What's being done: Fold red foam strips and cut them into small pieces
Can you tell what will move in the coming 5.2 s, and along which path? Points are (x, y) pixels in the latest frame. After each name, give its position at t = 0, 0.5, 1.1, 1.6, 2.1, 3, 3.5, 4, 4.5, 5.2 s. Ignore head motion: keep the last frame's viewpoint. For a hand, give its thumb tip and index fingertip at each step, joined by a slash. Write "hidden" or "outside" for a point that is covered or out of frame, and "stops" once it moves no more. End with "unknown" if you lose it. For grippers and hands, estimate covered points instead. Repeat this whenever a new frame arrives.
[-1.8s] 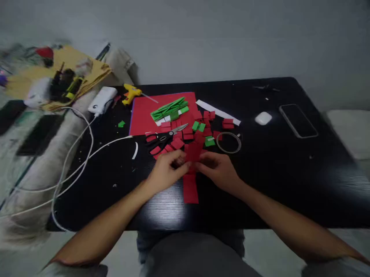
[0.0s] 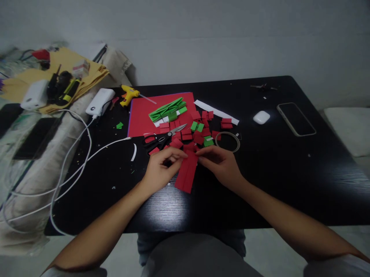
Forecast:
left hand: (182, 158)/(186, 158) (190, 166)/(190, 157) (190, 165)/(192, 159) (189, 162)/(188, 153) (186, 161)/(187, 154) (188, 162)/(191, 158) (190, 162)/(189, 150) (189, 161)/(190, 159) (191, 163)/(191, 161) (191, 165)/(187, 152)
right hand: (197, 159)/(196, 155) (201, 155)/(199, 153) (202, 155)/(198, 154) (194, 162)/(194, 156) (196, 161)/(193, 155) (196, 161)/(193, 159) (197, 160)/(198, 157) (195, 161)/(196, 158) (196, 163)/(192, 161) (194, 161)/(195, 157)

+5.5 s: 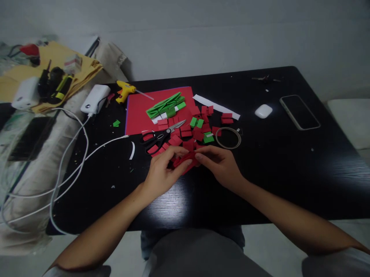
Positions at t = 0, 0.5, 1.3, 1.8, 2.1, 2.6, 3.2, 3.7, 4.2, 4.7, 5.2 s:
left hand: (190, 160)/(188, 154) (192, 163)/(189, 162) (187, 154)/(183, 156) (188, 158)/(182, 157) (189, 161)/(189, 152) (190, 161)/(191, 154) (188, 160)/(193, 159) (186, 155)/(188, 152) (183, 156)/(189, 155) (183, 158)/(192, 157) (189, 159)/(186, 155)
right hand: (194, 156)/(193, 154) (195, 155)/(195, 156) (196, 155)/(195, 154) (199, 157)/(202, 156) (194, 162)/(194, 152) (195, 160)/(193, 155) (194, 159)/(193, 158) (193, 158)/(197, 153) (194, 159)/(195, 155) stops

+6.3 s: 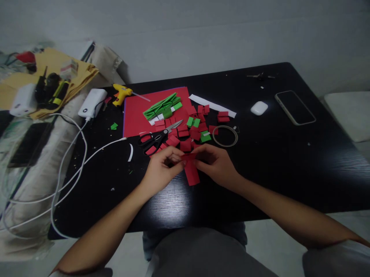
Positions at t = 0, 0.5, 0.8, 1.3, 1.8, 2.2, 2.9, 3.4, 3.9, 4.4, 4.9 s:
red foam strip: (190, 163) (190, 167) (190, 168) (193, 166) (190, 164) (186, 161) (184, 161) stops
left hand: (187, 162)/(185, 159) (188, 164)/(186, 161) (187, 164)/(186, 161) (185, 166)/(189, 162) (182, 165)/(186, 160) (182, 160)/(186, 155) (185, 161)/(187, 155) (188, 163)/(187, 155) (187, 164)/(185, 156) (186, 162)/(185, 156) (187, 165)/(188, 151)
right hand: (190, 163)/(191, 156) (193, 160)/(192, 153) (194, 160)/(192, 155) (195, 158)/(193, 151) (194, 159)/(193, 150) (194, 157)/(193, 149) (192, 159)/(193, 152) (191, 159)/(190, 154) (191, 161)/(189, 155) (194, 155)/(188, 157) (188, 163)/(194, 156)

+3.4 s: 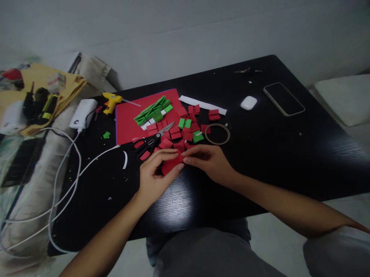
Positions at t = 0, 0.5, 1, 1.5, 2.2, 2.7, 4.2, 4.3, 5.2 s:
red foam strip: (173, 163) (174, 163) (172, 162) (175, 163) (181, 163) (181, 163) (180, 170) stops
left hand: (181, 165)/(179, 157) (180, 166)/(178, 158) (179, 164)/(178, 158) (181, 167)/(180, 154) (183, 170)/(186, 153) (183, 169)/(186, 151) (176, 162)/(176, 165) (178, 163)/(177, 166) (176, 157)/(177, 162)
right hand: (183, 162)/(182, 156) (183, 163)/(181, 157) (185, 157)/(180, 159) (180, 166)/(187, 157) (181, 167)/(184, 154) (181, 169)/(183, 155) stops

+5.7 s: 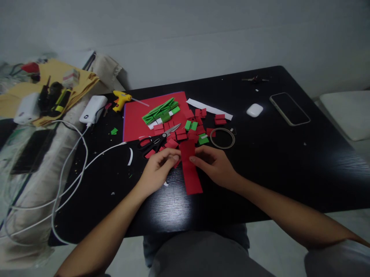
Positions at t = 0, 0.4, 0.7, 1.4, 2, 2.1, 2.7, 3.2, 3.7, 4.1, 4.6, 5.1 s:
left hand: (180, 155)/(182, 160) (182, 157)/(179, 152) (181, 157)/(176, 153) (184, 158)/(183, 163) (185, 160)/(183, 161) (185, 160)/(183, 161) (185, 160)/(183, 160) (186, 162)/(185, 160) (187, 161)/(186, 163) stops
right hand: (188, 159)/(189, 157) (186, 165)/(189, 150) (187, 166)/(187, 149) (188, 162)/(191, 157) (187, 162)/(193, 153) (186, 162)/(190, 156) (187, 162)/(190, 161) (186, 162)/(187, 159) (187, 159)/(189, 161) (187, 159)/(189, 161) (187, 160)/(188, 160) (188, 159)/(186, 157)

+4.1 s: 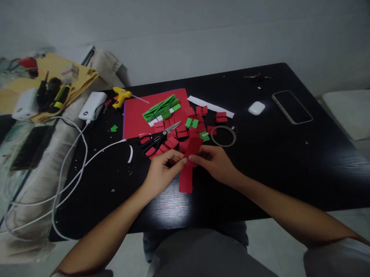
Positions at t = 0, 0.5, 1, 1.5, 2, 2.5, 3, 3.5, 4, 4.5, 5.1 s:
red foam strip: (188, 161) (188, 161) (188, 160) (187, 159) (187, 158) (187, 159) (186, 162) (186, 163) (186, 159) (183, 157) (178, 154)
left hand: (187, 160)/(186, 161) (187, 158)/(186, 161) (187, 159)/(186, 163) (184, 157)/(184, 161) (183, 156)/(183, 160) (184, 157)/(184, 161) (186, 159)/(184, 161) (186, 159)/(184, 161) (183, 154)/(181, 151) (173, 155)/(173, 153) (173, 154)/(170, 152)
right hand: (188, 157)/(189, 159) (188, 157)/(188, 157) (188, 157)/(187, 155) (189, 156)/(191, 157) (189, 157)/(192, 156) (188, 161)/(189, 158) (185, 162)/(188, 165) (186, 163)/(191, 166) (187, 161)/(189, 161) (189, 160)/(190, 157) (192, 160)/(189, 146)

